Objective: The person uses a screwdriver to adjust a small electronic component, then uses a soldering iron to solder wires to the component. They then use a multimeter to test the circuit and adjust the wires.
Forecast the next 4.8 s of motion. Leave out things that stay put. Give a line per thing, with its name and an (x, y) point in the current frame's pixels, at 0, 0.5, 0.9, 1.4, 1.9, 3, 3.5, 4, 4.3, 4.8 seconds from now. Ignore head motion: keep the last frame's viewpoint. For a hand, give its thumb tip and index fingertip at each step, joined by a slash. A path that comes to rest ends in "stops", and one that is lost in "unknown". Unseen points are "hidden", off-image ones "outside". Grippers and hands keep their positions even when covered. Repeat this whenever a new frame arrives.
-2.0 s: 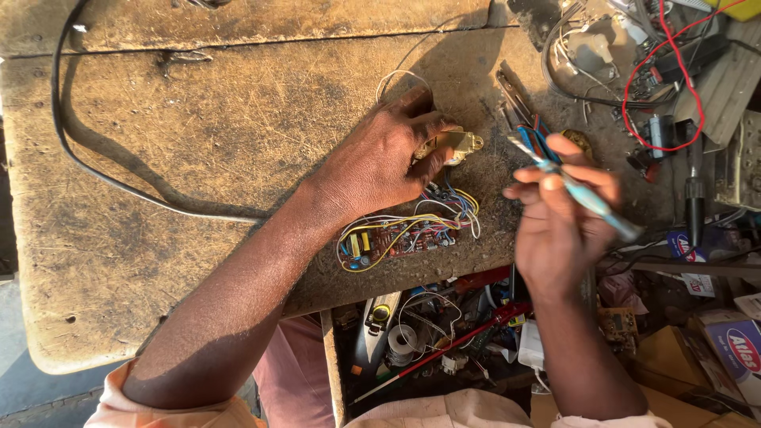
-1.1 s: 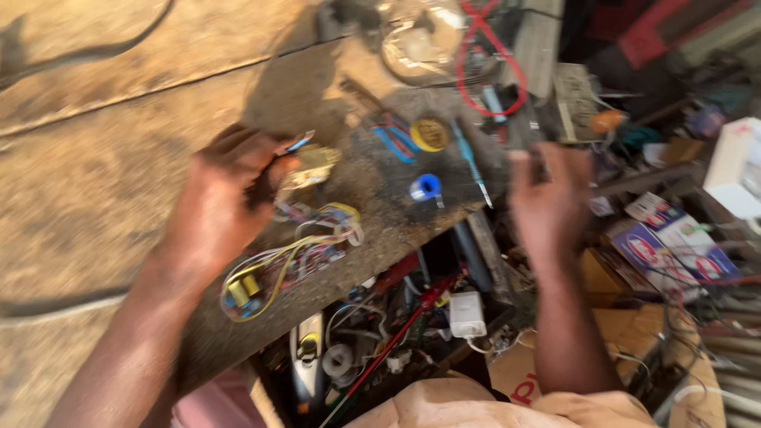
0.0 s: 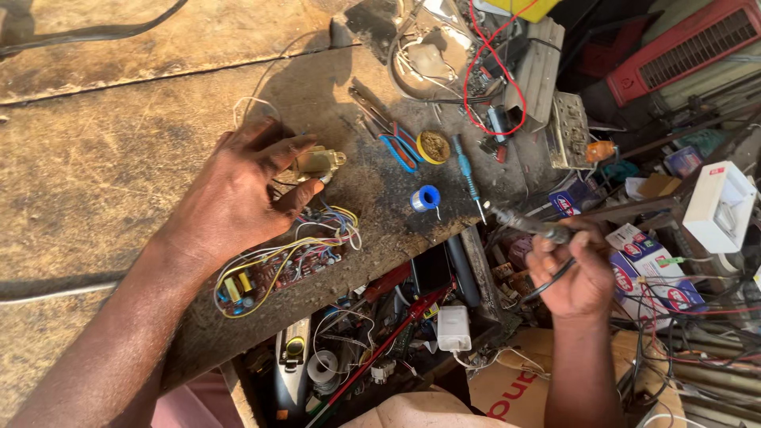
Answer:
soldering iron with black handle: (554, 232) (541, 231) (554, 233) (541, 232) (537, 231) (493, 179) (462, 172) (456, 168) stops
small yellow transformer with wires: (316, 164) (308, 157) (303, 147) (303, 134) (302, 133) (320, 136) (318, 131) (325, 130) stops
left hand: (314, 189)/(315, 146) (303, 182)/(303, 146) (298, 176)/(298, 133) (301, 166)/(301, 118) (300, 163)/(297, 119) (307, 150)/(307, 128) (304, 145)/(311, 125) (299, 154)/(317, 132) stops
right hand: (587, 246)/(574, 232) (570, 239)/(558, 228) (578, 242)/(577, 240) (557, 232)/(559, 229) (551, 229)/(552, 227) (497, 182)/(506, 174) (459, 177)/(470, 166) (451, 176)/(458, 161) (447, 175)/(455, 159) (443, 176)/(450, 161)

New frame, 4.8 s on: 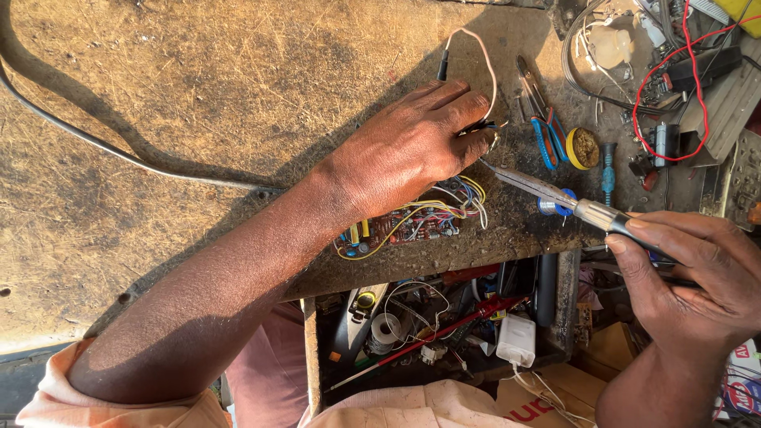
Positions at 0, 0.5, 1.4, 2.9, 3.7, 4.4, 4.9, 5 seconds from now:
soldering iron with black handle: (596, 214) (597, 216) (590, 219) (590, 219) (590, 218) (646, 221) (645, 215) (639, 215)
small yellow transformer with wires: (491, 140) (493, 140) (490, 142) (489, 143) (490, 141) (482, 139) (479, 132) (478, 127)
left hand: (451, 157)/(481, 137) (460, 159)/(483, 140) (460, 160)/(478, 142) (458, 163)/(478, 143) (453, 159)/(482, 139) (448, 148)/(477, 127) (456, 156)/(478, 113) (454, 151)/(475, 107)
right hand: (615, 238)/(638, 227) (616, 242)/(640, 233) (604, 245)/(629, 237) (606, 243)/(630, 235) (607, 246)/(630, 237) (676, 250)/(689, 243) (690, 232)/(684, 234) (681, 224)/(671, 226)

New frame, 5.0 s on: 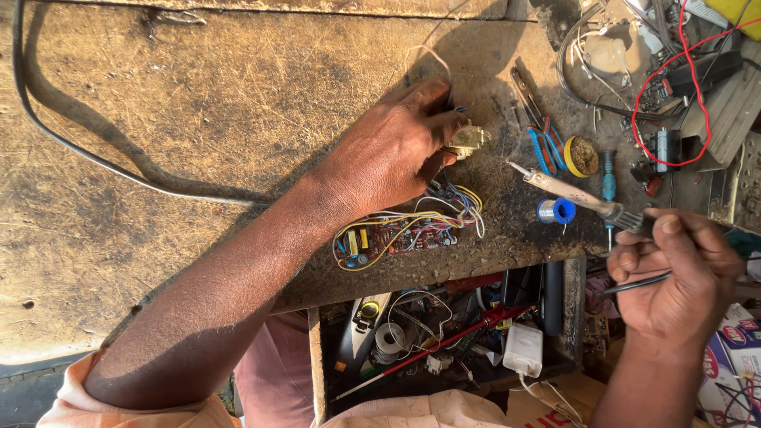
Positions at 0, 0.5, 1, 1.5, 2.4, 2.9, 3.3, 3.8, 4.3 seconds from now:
soldering iron with black handle: (625, 219) (588, 208) (581, 201) stops
right hand: (666, 227)/(656, 229) (632, 213)/(621, 217) (622, 204)/(611, 208) stops

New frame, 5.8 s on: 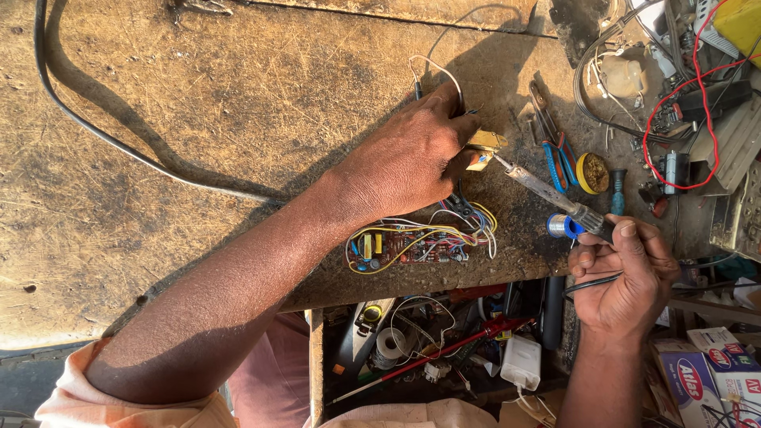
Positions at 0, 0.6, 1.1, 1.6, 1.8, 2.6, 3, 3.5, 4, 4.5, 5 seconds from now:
blue-handled screwdriver: (618, 200) (618, 200) (618, 200) (618, 200) (618, 200) (618, 200) (618, 200) (618, 200) (618, 200) (724, 215) (683, 205)
soldering iron with black handle: hidden (588, 218) (587, 218) (598, 218) (605, 219) (729, 266) outside (755, 260) (731, 228) (716, 197) (716, 197)
small yellow transformer with wires: (483, 147) (483, 148) (482, 148) (483, 150) (486, 149) (494, 162) (488, 163) (483, 170) (480, 167) stops
left hand: (459, 169)/(470, 134) (465, 167)/(470, 138) (455, 167)/(476, 133) (464, 165)/(476, 132) (471, 164)/(477, 134) (473, 191)/(492, 149) (467, 179)/(479, 141) (471, 191)/(482, 153) (466, 200)/(479, 155) (459, 198)/(470, 151) (464, 192)/(479, 146)

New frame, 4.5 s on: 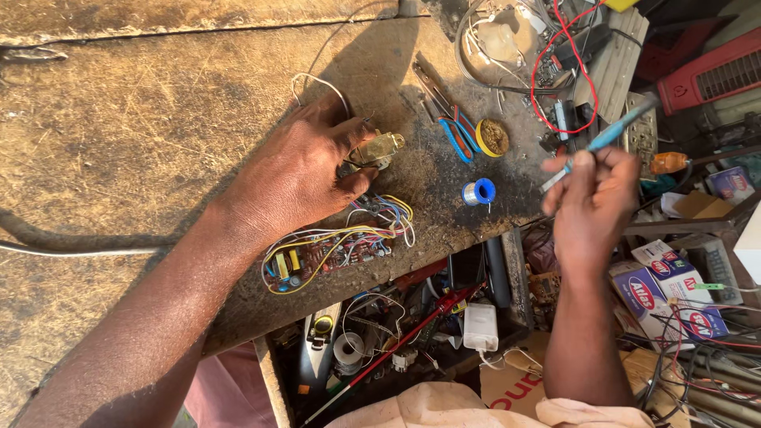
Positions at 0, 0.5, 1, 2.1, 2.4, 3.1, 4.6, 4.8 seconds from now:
blue-handled screwdriver: (601, 143) (570, 141) (561, 144) (554, 147) (555, 145) (466, 148) (451, 140) (451, 139)
small yellow transformer with wires: (376, 150) (378, 145) (377, 142) (377, 138) (375, 137) (374, 133) stops
left hand: (372, 182)/(371, 134) (374, 175)/(377, 128) (373, 173)/(372, 126) (371, 171)/(374, 121) (368, 174)/(374, 121) (367, 166)/(367, 119) stops
right hand: (572, 156)/(580, 153) (529, 149)/(546, 133) (523, 147)/(541, 135) (521, 150)/(538, 137) (527, 143)/(541, 139) (452, 154)/(458, 139) (440, 145)/(450, 137) (441, 144)/(452, 137)

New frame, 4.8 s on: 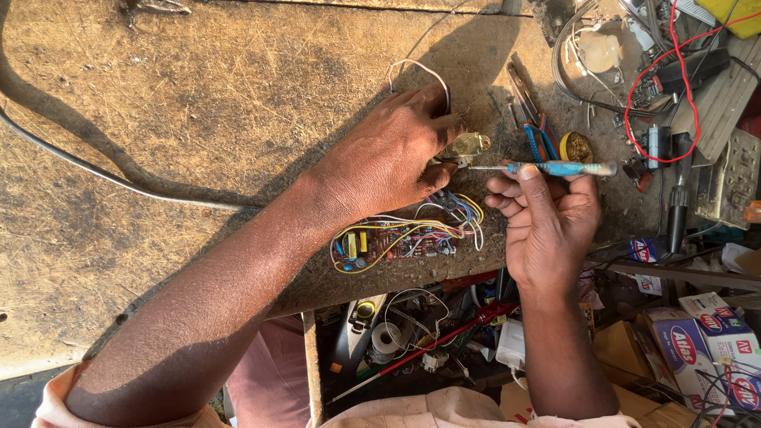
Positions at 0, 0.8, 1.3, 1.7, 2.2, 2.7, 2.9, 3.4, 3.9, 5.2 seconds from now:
blue-handled screwdriver: (547, 169) (630, 180) (652, 191) (655, 198) stops
soldering iron with black handle: (678, 196) (678, 196) (678, 196) (705, 218) outside (708, 309) (696, 306) (688, 300) (718, 291) (605, 196)
small yellow transformer with wires: (465, 146) (464, 147) (463, 162) (475, 169) (477, 165) (477, 163) (483, 163) (484, 159) (481, 155) (474, 141)
left hand: (447, 179)/(457, 132) (446, 179)/(457, 132) (439, 190)/(460, 148) (456, 193)/(474, 149) (463, 193)/(491, 148) (458, 198)/(485, 152) (465, 198)/(492, 148) (466, 192)/(497, 145) (463, 182)/(485, 144) (453, 163)/(482, 127)
right hand: (529, 171)/(542, 164) (602, 188)/(606, 181) (644, 220)/(654, 215) (683, 251)/(699, 247) outside (748, 329)/(744, 331) (731, 322)/(724, 323) (722, 315)/(716, 315) (752, 305)/(748, 305) (634, 204)/(635, 200)

